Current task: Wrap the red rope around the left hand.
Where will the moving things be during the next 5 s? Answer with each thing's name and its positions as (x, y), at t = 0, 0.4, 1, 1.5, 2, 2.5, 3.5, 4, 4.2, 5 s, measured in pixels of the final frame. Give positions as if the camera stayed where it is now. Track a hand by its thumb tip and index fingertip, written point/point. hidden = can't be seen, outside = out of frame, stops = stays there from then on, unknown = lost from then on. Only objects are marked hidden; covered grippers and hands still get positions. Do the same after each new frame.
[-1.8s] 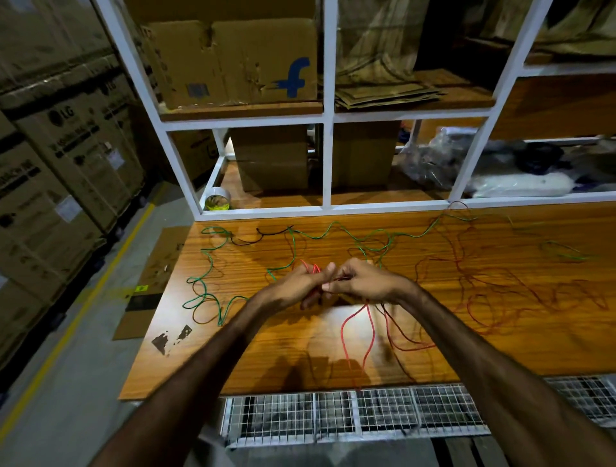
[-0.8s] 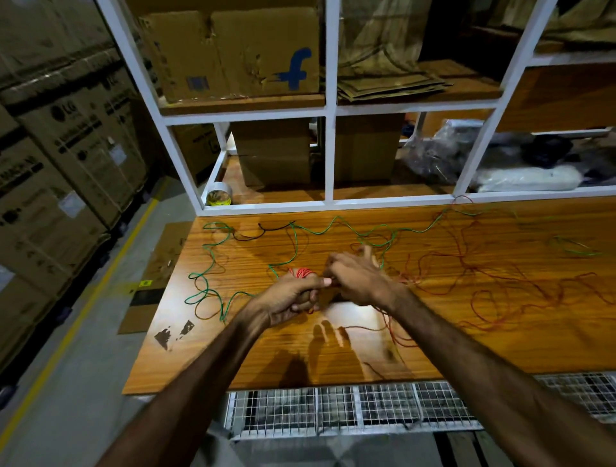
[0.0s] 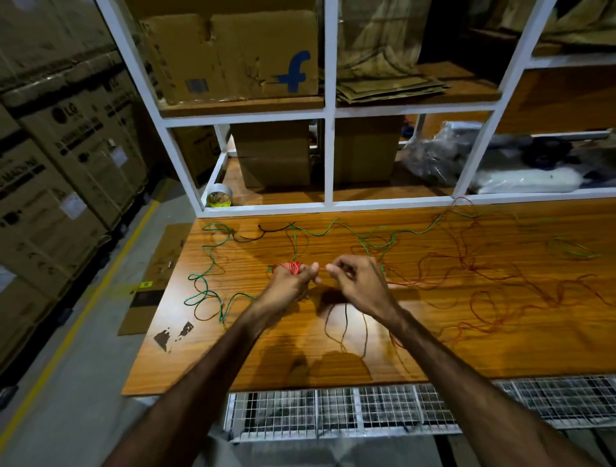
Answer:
red rope: (295, 268) (317, 270) (333, 275) (287, 246) (313, 277) (334, 301) (289, 257) (303, 266) (303, 264) (316, 288)
left hand: (319, 262)/(320, 283) (344, 278)/(338, 297) (320, 238)/(346, 261) (302, 230)/(315, 228) (337, 268)/(341, 312) (333, 274)/(357, 290) (310, 248)/(319, 247) (321, 261)/(317, 298) (320, 259)/(316, 291) (321, 258)/(335, 275)
right hand: (327, 264)/(332, 276) (337, 255)/(351, 268) (335, 260)/(344, 280) (318, 293)/(330, 302) (339, 272)/(336, 273) (334, 274)/(332, 276) (321, 272)/(327, 289) (340, 253)/(350, 268) (347, 249)/(357, 264) (334, 299)/(321, 279)

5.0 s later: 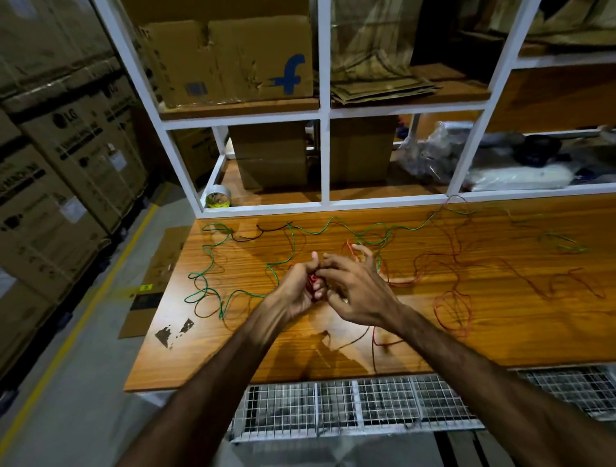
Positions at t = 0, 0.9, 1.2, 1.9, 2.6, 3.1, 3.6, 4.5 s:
red rope: (313, 282) (306, 260) (314, 287) (309, 275) (306, 285) (309, 271) (300, 259) (309, 262)
left hand: (318, 253)/(331, 269) (323, 251)/(329, 278) (333, 265)/(338, 294) (330, 286)/(335, 300) (325, 283)/(337, 293) (305, 241)/(326, 234) (285, 233)/(299, 230) (326, 268)/(326, 280)
right hand: (330, 292)/(317, 274) (333, 271)/(330, 274) (333, 270)/(334, 272) (336, 269)/(350, 276) (335, 266)/(334, 273) (319, 299)/(315, 285) (324, 301)/(320, 287) (349, 276)/(342, 278)

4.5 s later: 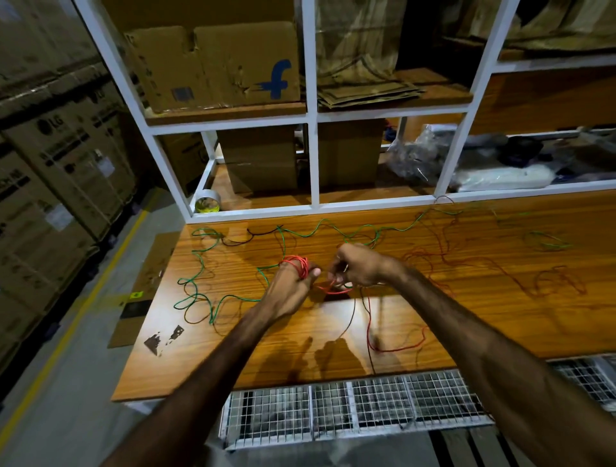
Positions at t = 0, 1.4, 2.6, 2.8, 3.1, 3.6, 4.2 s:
red rope: (298, 265) (321, 290) (312, 288) (315, 271) (302, 251) (306, 258) (299, 288)
left hand: (316, 270)/(316, 282) (339, 295)/(347, 314) (323, 256)/(334, 287) (332, 273)/(351, 294) (297, 222)/(317, 215) (326, 249)/(323, 284) (314, 261)/(340, 262)
right hand: (338, 278)/(332, 280) (345, 240)/(346, 239) (323, 254)/(330, 254) (327, 246)/(336, 251) (321, 263)/(329, 270) (325, 267)/(329, 263) (328, 265)/(335, 265)

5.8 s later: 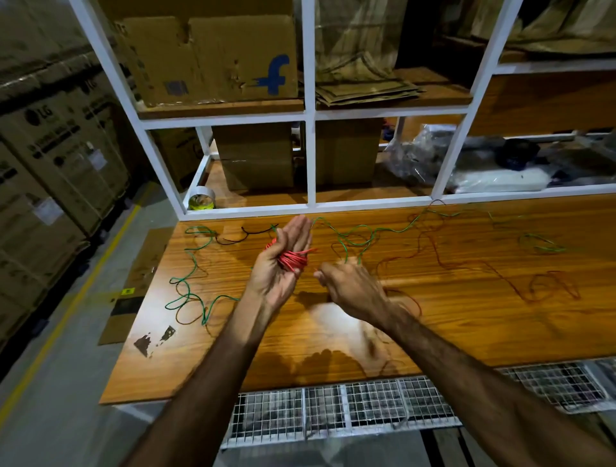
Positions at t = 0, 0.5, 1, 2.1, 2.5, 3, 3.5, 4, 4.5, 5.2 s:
red rope: (292, 260) (288, 275) (296, 278) (296, 275) (311, 293) (309, 284) (286, 257) (307, 265) (303, 287) (294, 246)
left hand: (288, 229)/(305, 221) (308, 267)/(301, 309) (307, 255)/(331, 247) (304, 298)/(323, 288) (322, 289)/(345, 306) (322, 267)/(341, 272) (282, 233)/(290, 229) (329, 265)/(316, 290) (316, 264)/(341, 264) (312, 258)/(317, 234)
right hand: (315, 273)/(326, 279) (317, 269)/(327, 271) (324, 264)/(325, 268) (323, 271)/(332, 270) (323, 266)/(337, 264) (322, 262)/(318, 278) (315, 281)/(326, 299) (326, 272)/(333, 273) (335, 267)/(335, 267) (322, 275)/(335, 280)

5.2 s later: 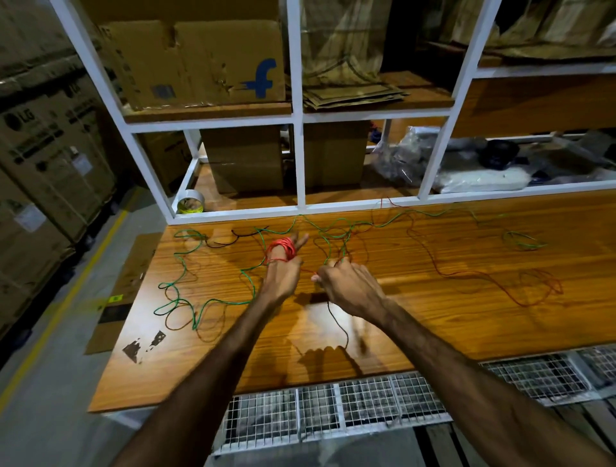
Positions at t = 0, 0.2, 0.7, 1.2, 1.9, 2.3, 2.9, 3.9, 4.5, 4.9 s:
red rope: (284, 247) (298, 257) (305, 271) (296, 253) (283, 243) (313, 268) (326, 289) (328, 285) (311, 259) (308, 257)
left hand: (302, 259)/(307, 235) (312, 280)/(316, 265) (324, 279)/(330, 298) (288, 222)/(306, 216) (304, 236)/(306, 228) (334, 260)/(336, 283) (330, 261)/(340, 274) (348, 290)/(351, 315) (309, 230)/(328, 228) (323, 249)/(325, 229)
right hand: (312, 274)/(325, 280) (314, 269)/(327, 270) (327, 270)/(337, 271) (328, 256)/(337, 264) (327, 260)/(330, 276) (329, 257)/(338, 274) (333, 254)/(333, 262) (343, 257)/(343, 257) (334, 274)/(336, 276) (334, 266)/(337, 235)

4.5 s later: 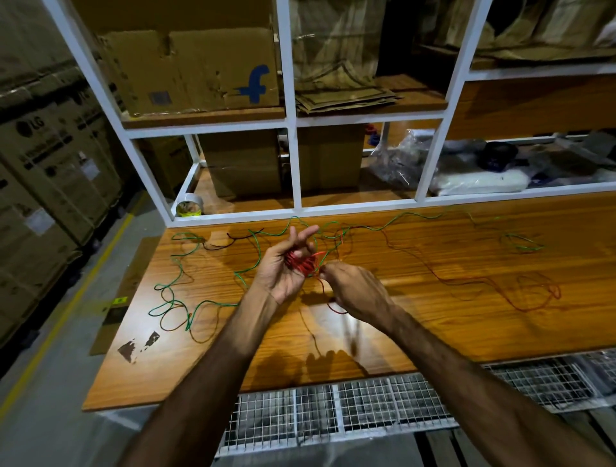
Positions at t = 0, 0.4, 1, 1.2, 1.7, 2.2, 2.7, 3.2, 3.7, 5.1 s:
red rope: (299, 261) (297, 259) (296, 263) (296, 263) (285, 269) (294, 264) (286, 251) (304, 274) (315, 290) (317, 279)
left hand: (297, 232)/(315, 230) (310, 251)/(314, 231) (309, 262)/(312, 234) (311, 263)/(315, 232) (290, 268)/(304, 242) (305, 264)/(310, 237) (305, 273)/(313, 239) (319, 294)/(312, 301) (319, 271)/(337, 280) (316, 250)/(334, 255)
right hand: (322, 275)/(325, 278) (322, 268)/(325, 237) (324, 280)/(312, 261) (322, 279)/(313, 265) (328, 274)/(314, 267) (320, 284)/(313, 288) (316, 284)/(317, 291) (327, 254)/(326, 258) (331, 256)/(335, 266) (317, 246)/(326, 247)

